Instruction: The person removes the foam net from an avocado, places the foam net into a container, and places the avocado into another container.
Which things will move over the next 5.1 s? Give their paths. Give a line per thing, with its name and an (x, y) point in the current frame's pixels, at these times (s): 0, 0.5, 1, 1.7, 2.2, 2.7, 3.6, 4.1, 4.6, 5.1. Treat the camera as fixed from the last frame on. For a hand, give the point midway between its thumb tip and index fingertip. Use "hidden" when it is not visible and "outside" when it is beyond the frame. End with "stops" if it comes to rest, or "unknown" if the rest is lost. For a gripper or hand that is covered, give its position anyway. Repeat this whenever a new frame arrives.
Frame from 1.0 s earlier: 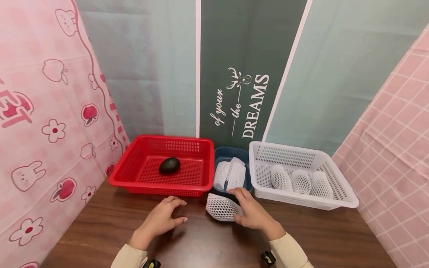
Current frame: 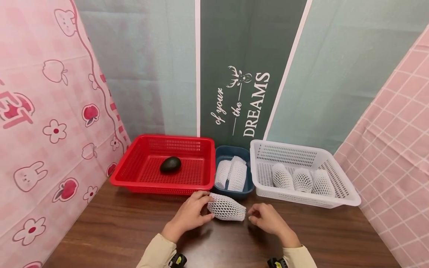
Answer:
left hand: (218, 212) (225, 215) (224, 214) (223, 212) (221, 213) (213, 211) (211, 213) (229, 216) stops
right hand: (254, 219) (250, 217) (247, 215) (241, 214) (241, 214) (241, 213) (240, 215) (235, 215) stops

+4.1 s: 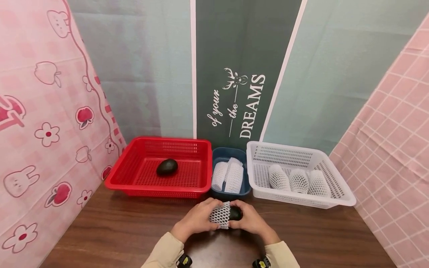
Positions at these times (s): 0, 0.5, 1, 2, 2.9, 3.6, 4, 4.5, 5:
dark green avocado: (229, 214) (228, 214) (228, 214) (243, 216) (253, 216) (273, 216) (281, 216) stops
white foam net: (220, 215) (220, 215) (220, 215) (197, 215) (215, 210) (226, 183) (230, 174) stops
left hand: (226, 219) (226, 219) (225, 219) (201, 214) (217, 205) (225, 183) (229, 173) (233, 170) (230, 178)
right hand: (233, 217) (233, 218) (232, 218) (249, 218) (259, 218) (280, 218) (288, 217) stops

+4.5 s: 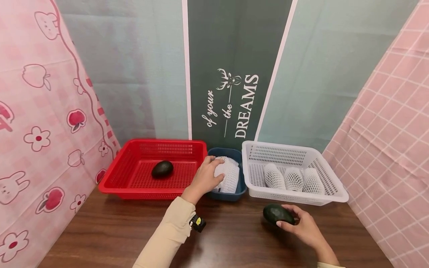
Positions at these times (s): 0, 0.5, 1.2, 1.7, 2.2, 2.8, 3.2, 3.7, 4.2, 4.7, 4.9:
dark green avocado: (278, 215) (276, 214) (262, 202) (255, 196) (239, 191) (225, 187) (213, 183) (199, 178) (158, 184) stops
left hand: (228, 170) (225, 178) (213, 192) (203, 199) (193, 204) (185, 210) (175, 212) (164, 215) (162, 216) (168, 208) (170, 208)
right hand: (285, 216) (283, 215) (270, 204) (261, 196) (247, 192) (231, 187) (221, 183) (207, 177) (207, 178) (212, 188) (215, 190)

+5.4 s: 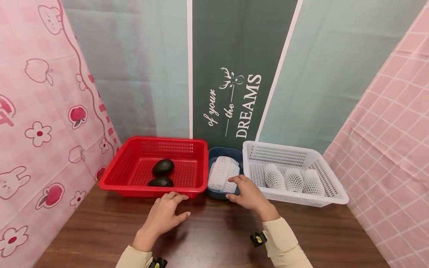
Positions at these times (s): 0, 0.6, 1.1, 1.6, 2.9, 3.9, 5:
left hand: (191, 209) (203, 213) (214, 212) (222, 212) (232, 213) (228, 215) (231, 207)
right hand: (232, 190) (242, 188) (252, 183) (261, 178) (274, 175) (271, 183) (276, 175)

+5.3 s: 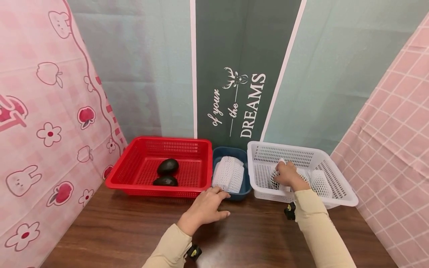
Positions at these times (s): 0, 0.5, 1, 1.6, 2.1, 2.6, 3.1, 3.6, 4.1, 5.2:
dark green avocado: (279, 176) (276, 174) (271, 170) (259, 173) (248, 184) (240, 191) (230, 200) (226, 205) (224, 206) (221, 213)
white foam net: (278, 173) (275, 172) (269, 167) (257, 170) (247, 181) (238, 188) (227, 199) (222, 203) (220, 203) (221, 213)
left hand: (234, 207) (230, 210) (222, 214) (206, 214) (195, 214) (187, 214) (181, 215) (179, 216) (180, 216) (199, 217)
right hand: (282, 175) (281, 172) (278, 169) (266, 172) (254, 181) (246, 190) (236, 201) (230, 208) (227, 209) (240, 212)

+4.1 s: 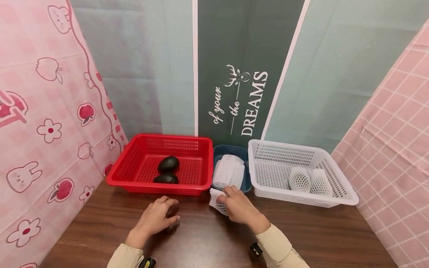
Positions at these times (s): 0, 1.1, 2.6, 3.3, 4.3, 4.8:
dark green avocado: (225, 204) (222, 211) (223, 212) (224, 215) (219, 214) (213, 213)
white foam net: (221, 202) (222, 211) (223, 212) (226, 215) stops
left hand: (180, 214) (199, 215) (205, 209) (216, 216) stops
right hand: (227, 207) (240, 210) (246, 219) (244, 218) (246, 219) (250, 220)

